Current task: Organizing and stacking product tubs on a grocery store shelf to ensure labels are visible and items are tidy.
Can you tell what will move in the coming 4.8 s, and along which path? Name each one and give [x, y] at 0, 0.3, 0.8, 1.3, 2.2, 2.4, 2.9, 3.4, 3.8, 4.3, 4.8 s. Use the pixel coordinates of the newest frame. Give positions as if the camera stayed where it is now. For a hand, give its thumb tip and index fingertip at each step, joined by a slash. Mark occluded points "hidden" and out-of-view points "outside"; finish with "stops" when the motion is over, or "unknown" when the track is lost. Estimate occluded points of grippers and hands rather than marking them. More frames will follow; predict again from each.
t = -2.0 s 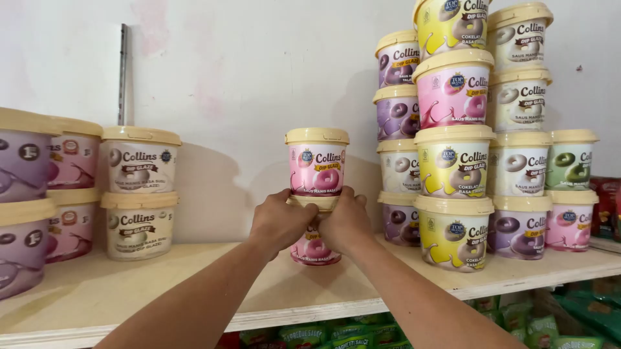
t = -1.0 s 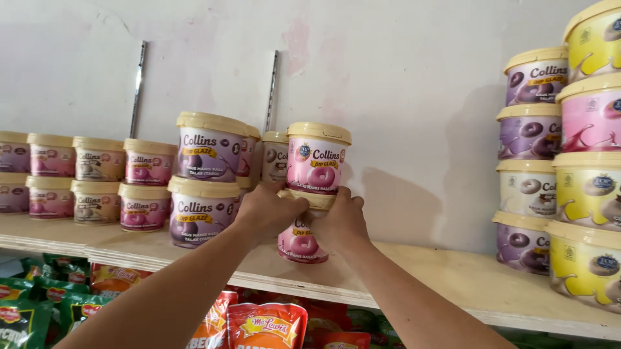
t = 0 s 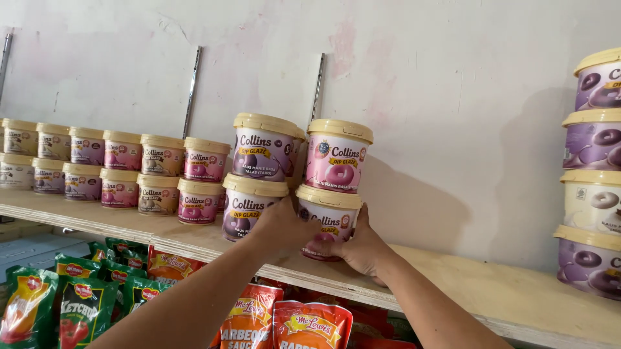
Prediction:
pink strawberry glaze tub: [326, 223] [327, 225] [327, 223] [326, 221] [324, 220] [324, 219] [322, 221] [320, 222] [323, 223] [320, 225] [307, 222]
left hand: [324, 227]/[300, 220] [357, 153]/[312, 113] [365, 147]/[328, 121] [359, 149]/[326, 121] [356, 148]/[323, 120] [357, 147]/[324, 119] [355, 148]/[322, 120] [355, 150]/[322, 122] [356, 151]/[322, 123] [358, 152]/[322, 120] [422, 237]/[405, 186]
right hand: [300, 246]/[359, 203] [304, 241]/[341, 218] [306, 239]/[342, 216] [309, 237]/[344, 217] [303, 235]/[338, 220] [302, 234]/[338, 220] [303, 235]/[338, 220] [300, 236]/[337, 221] [299, 230]/[341, 216] [300, 245]/[339, 225] [411, 273]/[431, 247]

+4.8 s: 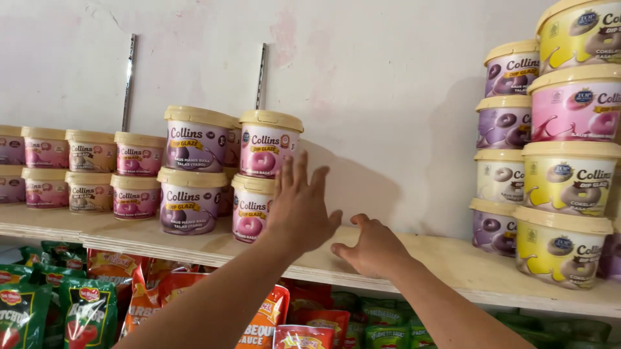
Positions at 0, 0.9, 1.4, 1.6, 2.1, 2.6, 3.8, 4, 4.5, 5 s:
yellow tiramisu glaze tub: [585, 34] [585, 34] [585, 34] [585, 34] [585, 34] [585, 34] [570, 43] [561, 31] [508, 50] [474, 117]
left hand: [337, 215]/[322, 170] [363, 256]/[330, 238] [357, 247]/[324, 234] [354, 254]/[326, 248] [459, 197]/[426, 160] [574, 168]/[538, 111] [567, 185]/[553, 125] [565, 186]/[551, 126] [516, 185]/[479, 140] [436, 184]/[397, 142]
right hand: [333, 249]/[355, 224] [410, 262]/[429, 239] [421, 253]/[432, 241] [422, 243]/[440, 217] [517, 103]/[570, 58] [527, 65]/[607, 11] [527, 71]/outside [524, 60]/outside [469, 79]/outside [432, 135]/[476, 72]

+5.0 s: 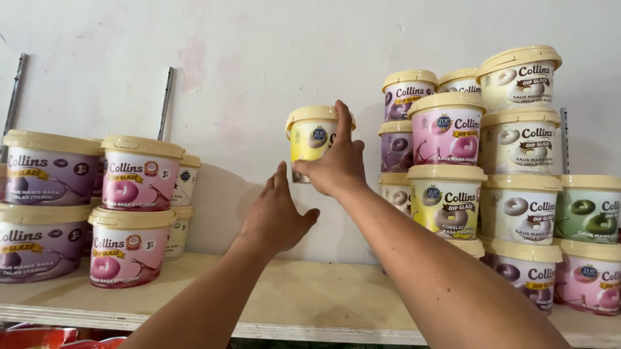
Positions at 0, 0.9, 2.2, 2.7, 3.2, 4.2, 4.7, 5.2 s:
yellow tiramisu glaze tub: [319, 143] [269, 230] [273, 251] [271, 251] [270, 251] [243, 252] [232, 248] [233, 240]
left hand: [311, 213]/[277, 168] [266, 282]/[235, 220] [237, 211]/[232, 231] [246, 209]/[237, 230] [246, 215]/[234, 235] [186, 222]/[180, 257] [201, 231]/[208, 218] [207, 214]/[214, 217]
right hand: [299, 161]/[341, 97] [240, 254]/[288, 198] [238, 283]/[294, 229] [234, 284]/[294, 230] [255, 264]/[287, 213] [213, 268]/[239, 222] [202, 257]/[230, 214] [226, 235]/[233, 209]

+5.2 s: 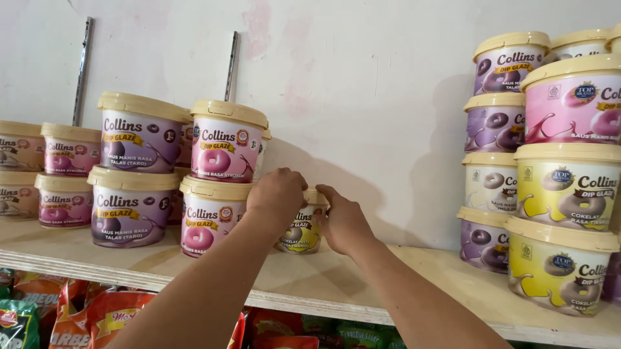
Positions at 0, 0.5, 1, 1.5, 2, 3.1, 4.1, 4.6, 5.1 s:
pink strawberry glaze tub: [576, 101] [576, 101] [576, 101] [576, 101] [576, 101] [541, 101] [485, 88] [409, 142] [358, 211]
left hand: [294, 193]/[299, 196] [291, 189]/[293, 192] [283, 187]/[288, 193] [291, 193]/[292, 194] [336, 215]/[324, 181] [588, 264]/[525, 187] [512, 204]/[466, 145] [417, 213]/[388, 188] [378, 254]/[351, 225]
right hand: [317, 215]/[320, 188] [312, 207]/[314, 185] [313, 206]/[315, 185] [315, 208]/[317, 184] [358, 201]/[369, 168] [528, 126]/[617, 47] [483, 116]/[550, 32] [406, 159]/[464, 98] [351, 227]/[399, 176]

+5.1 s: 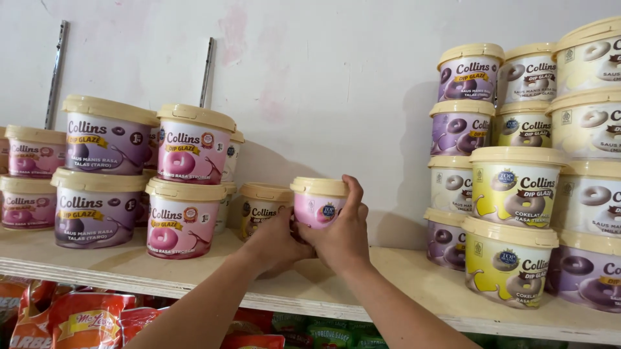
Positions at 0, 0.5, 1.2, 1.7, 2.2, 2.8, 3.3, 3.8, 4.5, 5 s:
pink strawberry glaze tub: [320, 211] [310, 231] [311, 236] [312, 234] [309, 232] [304, 177] [290, 150] [281, 153] [277, 159] [275, 159]
left hand: [322, 248]/[303, 223] [317, 274]/[295, 242] [327, 266]/[306, 243] [327, 266]/[299, 241] [323, 265]/[293, 236] [309, 196]/[284, 172] [295, 169]/[276, 151] [286, 167]/[269, 154] [287, 172]/[260, 158] [286, 186]/[258, 173]
right hand: [298, 224]/[344, 177] [290, 238]/[334, 199] [313, 213]/[335, 200] [301, 237]/[329, 198] [318, 219]/[331, 195] [315, 162]/[332, 143] [300, 136]/[315, 124] [291, 139]/[303, 127] [286, 146]/[297, 135] [275, 167]/[299, 162]

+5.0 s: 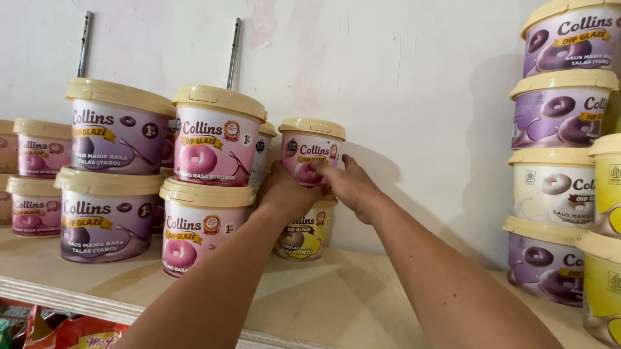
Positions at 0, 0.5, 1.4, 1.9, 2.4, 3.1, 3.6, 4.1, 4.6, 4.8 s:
left hand: [324, 190]/[287, 174] [321, 190]/[296, 184] [319, 189]/[296, 184] [336, 212]/[286, 172] [409, 309]/[358, 261] [427, 330]/[380, 312] [426, 335]/[377, 318] [551, 347]/[461, 284] outside outside
right hand: [310, 166]/[340, 158] [302, 171]/[328, 174] [303, 171]/[327, 175] [344, 183]/[370, 182] [422, 294]/[446, 275] [461, 329]/[472, 321] [475, 337]/[484, 330] outside outside outside

